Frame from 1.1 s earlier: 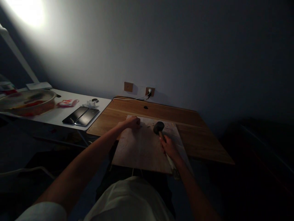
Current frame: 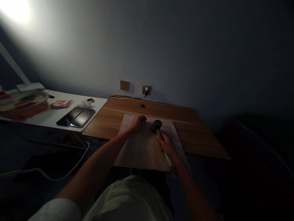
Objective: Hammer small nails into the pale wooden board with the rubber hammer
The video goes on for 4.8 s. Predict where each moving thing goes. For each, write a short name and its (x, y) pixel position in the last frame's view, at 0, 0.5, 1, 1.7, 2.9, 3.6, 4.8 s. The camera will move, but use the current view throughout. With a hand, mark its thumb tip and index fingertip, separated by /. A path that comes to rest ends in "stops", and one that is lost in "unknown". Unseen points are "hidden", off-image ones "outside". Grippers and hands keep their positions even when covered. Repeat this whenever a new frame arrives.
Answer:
black rubber hammer with pale handle: (162, 141) (162, 141) (157, 133) (155, 133) (156, 138) (156, 138) (150, 130)
left hand: (143, 121)/(146, 120) (143, 123)/(146, 121) (143, 123)/(146, 119) (143, 122)/(145, 118) (137, 124)/(140, 123) (140, 122)/(143, 121) (140, 122)/(142, 117)
right hand: (156, 135)/(158, 138) (156, 135)/(158, 138) (151, 126)/(153, 130) (148, 126)/(149, 128) (150, 133)/(152, 136) (150, 133)/(152, 136) (144, 124)/(145, 127)

